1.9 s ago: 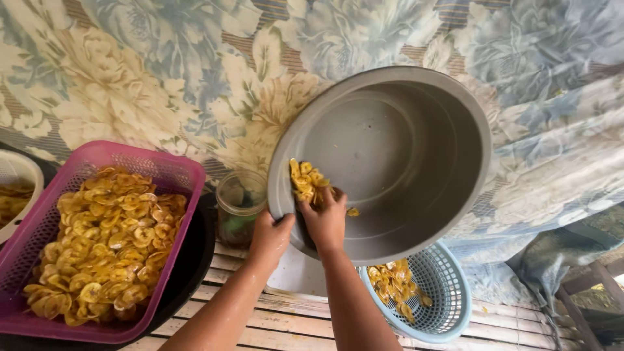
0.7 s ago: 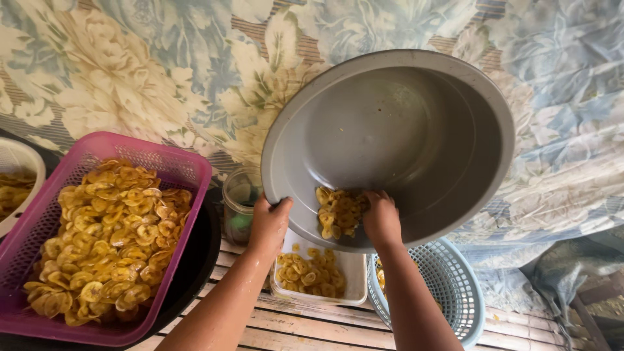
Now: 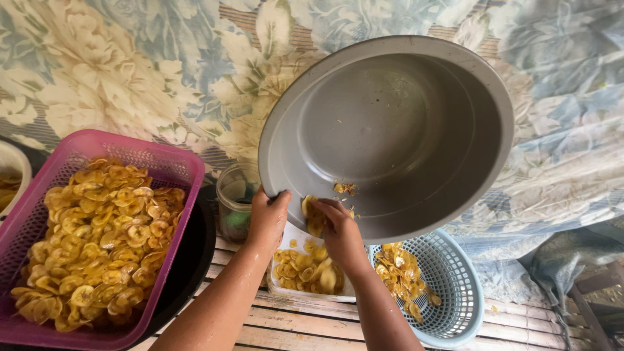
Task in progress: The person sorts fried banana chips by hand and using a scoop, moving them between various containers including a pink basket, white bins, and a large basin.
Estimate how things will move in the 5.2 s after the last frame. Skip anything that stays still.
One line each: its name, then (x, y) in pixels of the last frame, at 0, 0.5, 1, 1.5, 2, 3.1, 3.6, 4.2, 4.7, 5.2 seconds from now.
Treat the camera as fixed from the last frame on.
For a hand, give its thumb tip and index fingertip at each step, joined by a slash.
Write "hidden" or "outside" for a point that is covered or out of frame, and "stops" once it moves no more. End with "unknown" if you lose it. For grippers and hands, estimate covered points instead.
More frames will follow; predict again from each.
large gray plastic basin: (385, 139) (387, 138) (390, 136) (387, 133) (548, 236) hidden hidden hidden hidden hidden
clear plastic seasoning jar: (238, 201) (238, 201) (238, 201) (238, 201) (238, 201) (238, 201) (238, 201) (238, 215) (231, 232) (243, 233)
green plastic scoop: (235, 218) (235, 218) (235, 218) (235, 218) (235, 218) (235, 218) (235, 218) (242, 223) (246, 226) (253, 235)
batch of fried banana chips: (311, 258) (311, 265) (311, 272) (311, 272) (311, 272) (311, 272) (306, 274) stops
left hand: (290, 192)/(288, 183) (289, 192)/(288, 184) (290, 189)/(289, 180) (291, 190)/(290, 180) (439, 254)/(426, 241) (278, 256)/(278, 231) (273, 252)/(274, 230) (234, 183)/(233, 169) (252, 199)/(250, 195) (256, 203)/(261, 193)
right hand: (329, 227)/(315, 205) (350, 222)/(334, 205) (337, 232)/(320, 216) (350, 249)/(334, 232) outside/(593, 349) (503, 333)/(514, 304) (340, 260)/(356, 237) (349, 269)/(354, 246) (260, 228)/(267, 225) (268, 233)/(270, 226)

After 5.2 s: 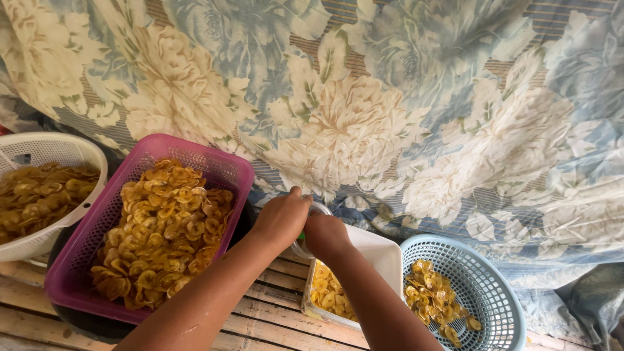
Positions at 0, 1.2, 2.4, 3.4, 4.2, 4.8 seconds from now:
clear plastic seasoning jar: (304, 231) (312, 230) (328, 239) (318, 236) (312, 236) (299, 221)
green plastic scoop: (301, 237) (387, 272) (328, 236) (372, 234) (314, 230) (381, 256)
left hand: (301, 207)/(305, 199) (304, 202)/(309, 199) (319, 213)/(326, 205) (311, 211)/(317, 202) (307, 210)/(315, 200) (287, 196)/(291, 184)
right hand: (308, 238)/(309, 231) (419, 307)/(409, 286) (351, 233)/(346, 234) (409, 262)/(403, 248) (336, 229)/(332, 225) (418, 270)/(411, 262)

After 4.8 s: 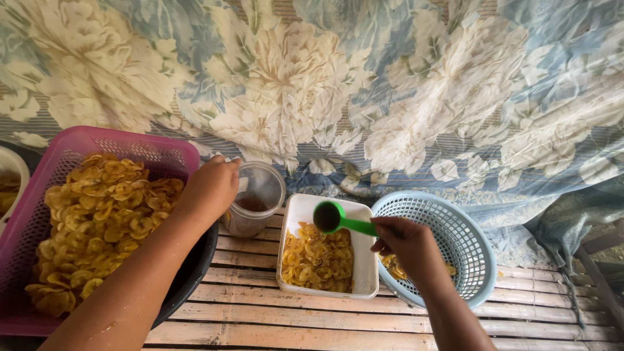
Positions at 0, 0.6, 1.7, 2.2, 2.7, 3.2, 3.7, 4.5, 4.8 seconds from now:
white square plastic tub: (328, 247) (328, 247) (316, 247) (320, 242) (322, 233) (319, 233) (320, 232) (316, 241) (320, 245)
clear plastic seasoning jar: (253, 199) (236, 196) (199, 200) stops
green plastic scoop: (342, 221) (262, 175) (191, 195) stops
batch of fried banana chips: (318, 258) (318, 258) (306, 257) (312, 252) (317, 236) (316, 234) (318, 228) (308, 241) (315, 249)
left hand: (235, 174)/(239, 161) (218, 166)/(218, 156) (273, 249)/(270, 249) (276, 244)/(272, 243) (273, 242)/(273, 229) (273, 243)/(272, 233) (272, 241)/(273, 227) (273, 243)/(278, 239) (272, 253)/(271, 238)
right hand: (378, 229)/(371, 223) (311, 174)/(306, 164) (361, 268)/(370, 245) (362, 264)/(378, 230) (367, 259)/(376, 225) (367, 260)/(374, 228) (367, 258)/(371, 224) (363, 256)/(363, 232) (371, 263)/(374, 234)

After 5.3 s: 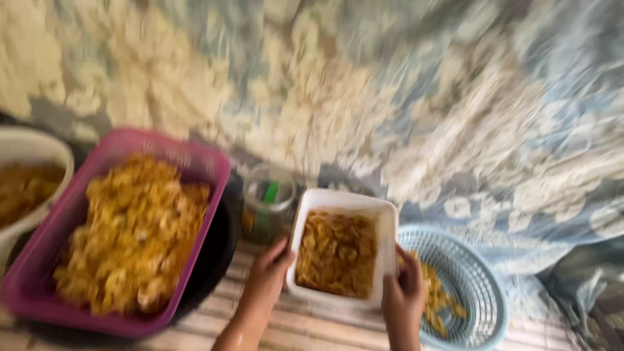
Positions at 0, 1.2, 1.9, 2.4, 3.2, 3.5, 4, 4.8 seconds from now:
white square plastic tub: (342, 249) (335, 237) (336, 237) (338, 241) (339, 256) (344, 256) (342, 257) (335, 254)
batch of fried banana chips: (336, 253) (330, 238) (327, 240) (330, 244) (335, 254) (341, 249) (340, 252) (331, 251)
left hand: (294, 248)/(290, 233) (290, 241)/(288, 230) (291, 237)/(292, 229) (291, 241)/(291, 233) (291, 251)/(288, 242) (293, 254)/(290, 241) (293, 246)/(291, 234) (291, 253)/(297, 245)
right hand: (388, 275)/(396, 245) (382, 268)/(388, 242) (381, 266)/(384, 239) (382, 269)/(386, 246) (382, 282)/(393, 255) (384, 285)/(398, 257) (383, 286)/(393, 256) (380, 280)/(383, 255)

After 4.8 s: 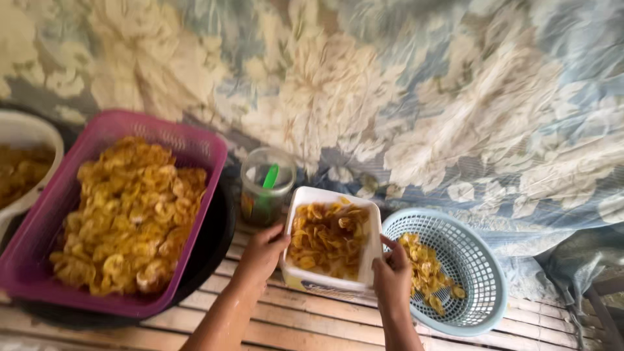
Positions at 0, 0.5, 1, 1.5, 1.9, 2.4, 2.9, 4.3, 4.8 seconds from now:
white square plastic tub: (331, 241) (332, 236) (332, 231) (332, 225) (341, 224) (341, 226) (338, 231) (341, 238) (340, 237)
batch of fried banana chips: (328, 238) (328, 236) (329, 231) (325, 227) (338, 217) (335, 219) (338, 223) (334, 240) (333, 240)
left hand: (287, 242)/(293, 233) (287, 237)/(290, 231) (285, 231)/(291, 224) (285, 224)/(287, 214) (287, 226)/(284, 214) (288, 227)/(288, 213) (287, 234)/(283, 222) (291, 244)/(288, 227) (289, 241)/(286, 224)
right hand: (377, 266)/(381, 241) (377, 265)/(381, 240) (377, 260)/(382, 234) (376, 251)/(381, 227) (382, 257)/(397, 228) (383, 253)/(396, 226) (380, 259)/(393, 233) (384, 261)/(395, 232) (384, 262)/(396, 232)

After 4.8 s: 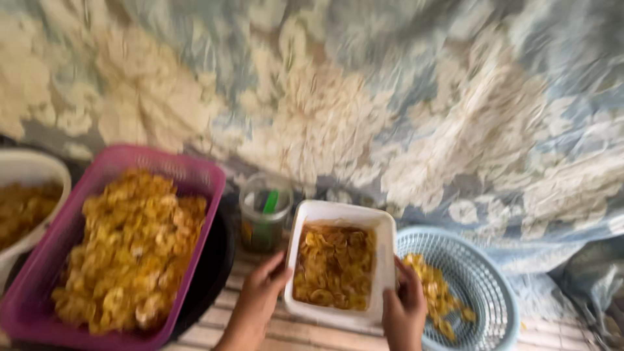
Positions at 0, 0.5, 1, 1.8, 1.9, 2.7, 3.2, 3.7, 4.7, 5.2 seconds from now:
white square plastic tub: (341, 263) (341, 258) (341, 257) (340, 249) (335, 254) (339, 264) (337, 269) (340, 271) (337, 263) (344, 258)
batch of fried banana chips: (334, 266) (335, 259) (336, 258) (335, 246) (328, 260) (332, 262) (331, 269) (334, 270) (333, 262) (338, 257)
left hand: (291, 268)/(289, 251) (291, 260)/(292, 241) (291, 250)/(293, 234) (292, 255)/(293, 237) (289, 256)/(290, 245) (287, 265)/(288, 252) (287, 273)/(288, 259) (289, 277)/(289, 262) (285, 264)/(283, 249) (291, 258)/(291, 242)

